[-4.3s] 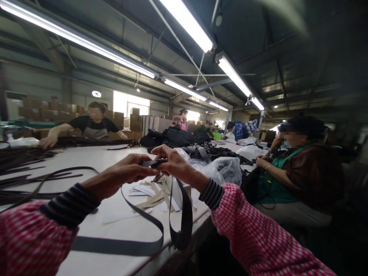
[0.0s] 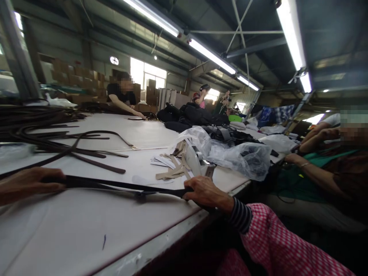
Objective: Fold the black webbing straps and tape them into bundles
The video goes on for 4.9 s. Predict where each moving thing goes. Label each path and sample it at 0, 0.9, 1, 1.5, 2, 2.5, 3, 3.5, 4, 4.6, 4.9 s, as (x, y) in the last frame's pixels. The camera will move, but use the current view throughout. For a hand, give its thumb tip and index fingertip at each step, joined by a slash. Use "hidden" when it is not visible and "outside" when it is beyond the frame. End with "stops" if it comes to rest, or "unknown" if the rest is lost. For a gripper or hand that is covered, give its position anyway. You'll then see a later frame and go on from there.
black webbing strap: (128, 188) (140, 189) (135, 186) (125, 187) (137, 189) (142, 195) (134, 204) (140, 205) (142, 208) (138, 206) (135, 205)
right hand: (184, 196)/(190, 194) (196, 205)/(197, 205) (187, 200)/(191, 201) (180, 199)/(178, 185) (201, 199)/(196, 202) (208, 199)/(205, 204) (210, 194)/(203, 203) (210, 194)/(201, 200) (200, 185)/(193, 189) (145, 180)/(125, 177) (134, 191)/(118, 172)

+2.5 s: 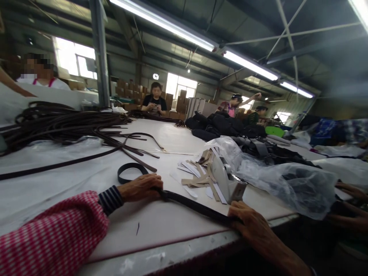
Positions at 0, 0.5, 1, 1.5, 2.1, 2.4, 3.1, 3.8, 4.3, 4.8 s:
black webbing strap: (170, 196) (162, 202) (167, 205) (169, 208) (165, 205) (163, 203) (161, 201) (167, 200) (166, 198) (157, 199)
left hand: (161, 192)/(160, 193) (137, 184)/(136, 192) (146, 186)/(138, 194) (140, 195)/(159, 194) (154, 197)/(162, 202) (154, 193)/(158, 197) (154, 191)/(154, 195) (160, 207)/(157, 200) (161, 199)/(156, 201) (144, 195)/(153, 180)
right hand: (236, 220)/(232, 225) (239, 215)/(230, 224) (239, 215)/(227, 219) (227, 201)/(219, 204) (173, 183)/(158, 176) (163, 191)/(153, 170) (168, 218)/(173, 206) (185, 205)/(187, 209) (165, 209)/(171, 192) (170, 204)/(171, 204)

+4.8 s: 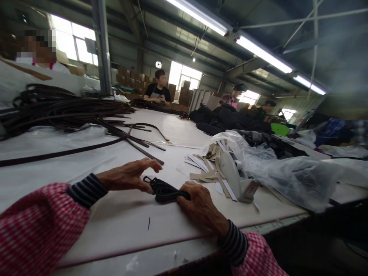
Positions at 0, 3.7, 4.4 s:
black webbing strap: (167, 192) (242, 198) (214, 190)
left hand: (155, 189)/(163, 173) (262, 204)/(244, 206) (223, 191)/(217, 188)
right hand: (181, 198)/(181, 199) (249, 206)/(245, 206) (228, 207)/(226, 199)

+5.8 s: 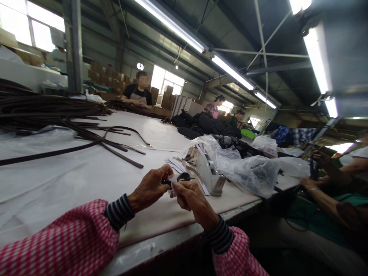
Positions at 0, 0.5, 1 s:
right hand: (174, 181)/(174, 197) (171, 186)/(173, 196) (179, 179)/(177, 176)

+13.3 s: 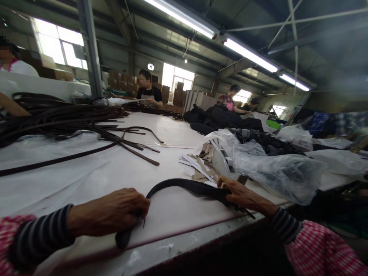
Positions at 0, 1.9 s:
black webbing strap: (175, 183) (161, 194)
right hand: (232, 198)/(220, 189) (168, 191)/(169, 191)

